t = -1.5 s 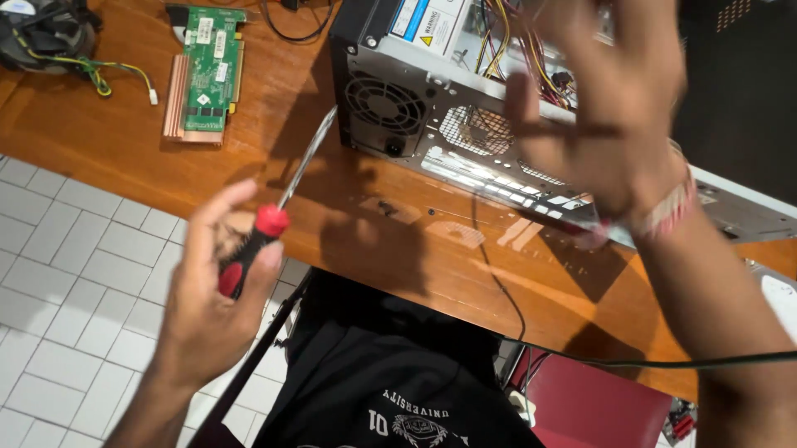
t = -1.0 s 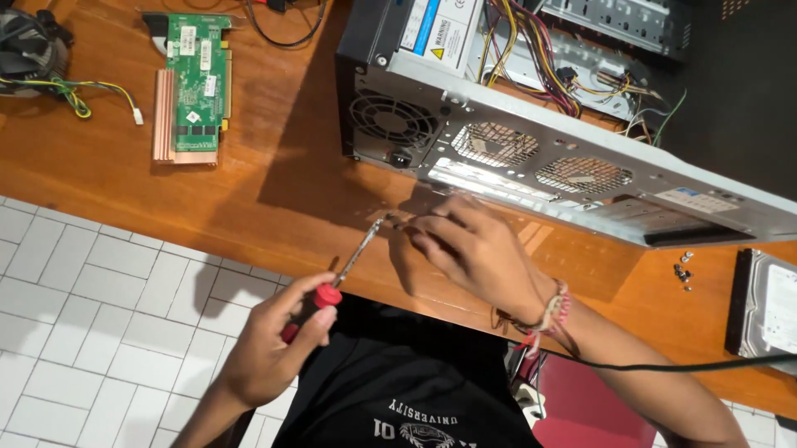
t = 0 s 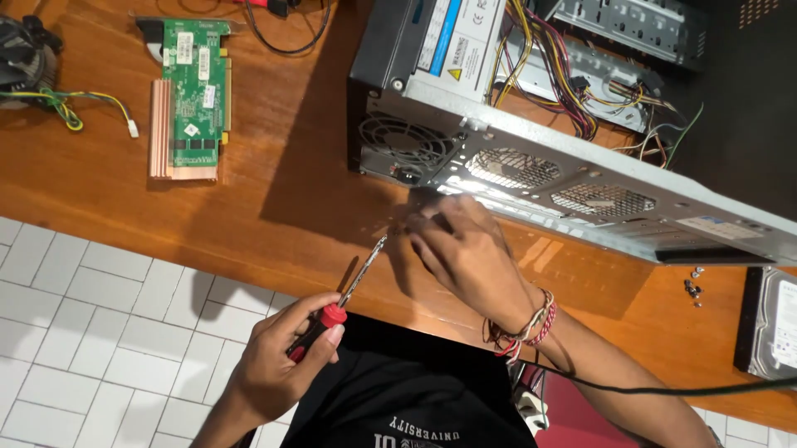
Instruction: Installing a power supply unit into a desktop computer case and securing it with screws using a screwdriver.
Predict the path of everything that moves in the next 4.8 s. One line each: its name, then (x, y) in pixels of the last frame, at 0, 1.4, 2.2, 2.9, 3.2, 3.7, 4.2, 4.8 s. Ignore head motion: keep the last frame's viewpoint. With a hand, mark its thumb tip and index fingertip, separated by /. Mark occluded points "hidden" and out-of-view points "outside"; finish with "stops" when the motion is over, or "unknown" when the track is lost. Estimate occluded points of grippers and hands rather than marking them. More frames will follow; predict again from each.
red and black screwdriver: (335, 312) (347, 320) (340, 311) (348, 316) (351, 316) (322, 312) (324, 286) (321, 264)
small silver screw: hidden (418, 250) (421, 257) (409, 264) (379, 262) (340, 260) (356, 199) (351, 179)
left hand: (336, 333)/(342, 304) (347, 340)/(353, 306) (339, 319)/(347, 291) (358, 329)/(354, 288) (362, 329)/(359, 285) (328, 338)/(311, 275) (331, 325)/(323, 276) (327, 296)/(321, 259)
right hand: (411, 240)/(406, 222) (419, 260)/(424, 245) (415, 271)/(414, 255) (407, 279)/(404, 254) (403, 264)/(406, 255) (426, 312)/(428, 263) (488, 4)/outside (455, 22)/(449, 7)

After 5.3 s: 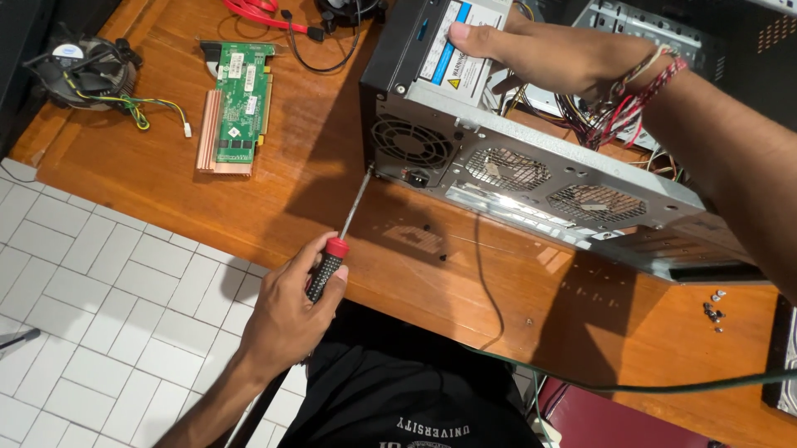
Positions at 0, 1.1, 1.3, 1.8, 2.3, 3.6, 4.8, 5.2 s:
left hand: (343, 270)/(339, 238) (335, 260)/(339, 243) (340, 261)/(340, 246) (342, 261)/(333, 251) (333, 271)/(333, 241) (336, 264)/(327, 227) (335, 266)/(322, 219) (332, 260)/(330, 221)
right hand: (459, 33)/(454, 30) (462, 31)/(469, 36) (461, 27)/(474, 42) (464, 29)/(469, 28) (461, 28)/outside (468, 20)/outside stops

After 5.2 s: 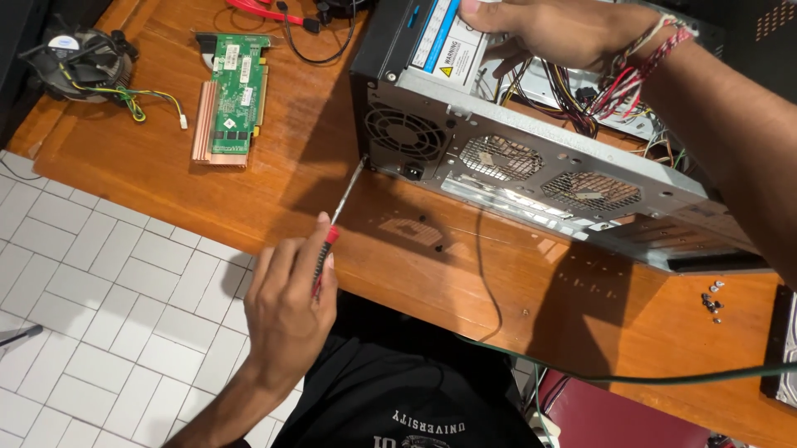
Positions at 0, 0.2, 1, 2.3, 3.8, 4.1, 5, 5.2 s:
left hand: (327, 257)/(324, 217) (343, 254)/(328, 220) (335, 248)/(312, 216) (321, 243)/(316, 224) (330, 240)/(320, 224) (322, 255)/(325, 224) (326, 236)/(314, 228) (328, 237)/(312, 245)
right hand: (459, 7)/outside (459, 7)/outside (455, 7)/outside (456, 2)/(454, 26) (465, 4)/(458, 31) (465, 6)/(452, 32) stops

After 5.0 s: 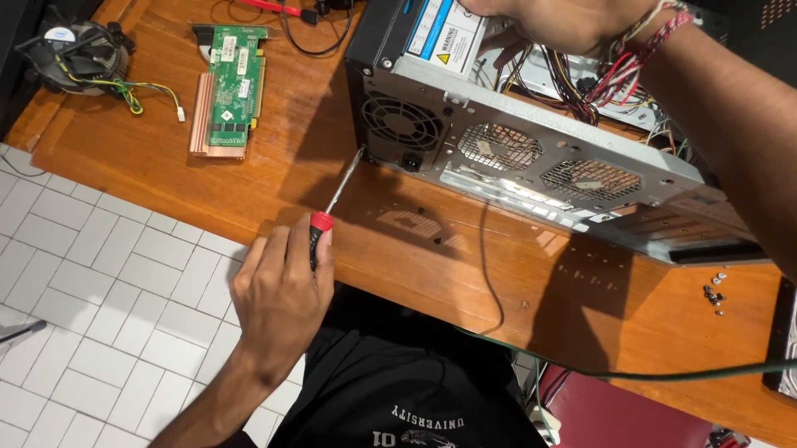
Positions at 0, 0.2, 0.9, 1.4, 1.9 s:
left hand: (326, 229)/(314, 221) (328, 231)/(312, 238) (325, 223)/(325, 241) (321, 232)/(323, 228) (314, 234)/(317, 263)
right hand: outside/(454, 27) outside/(453, 28) outside/(456, 23) outside unknown

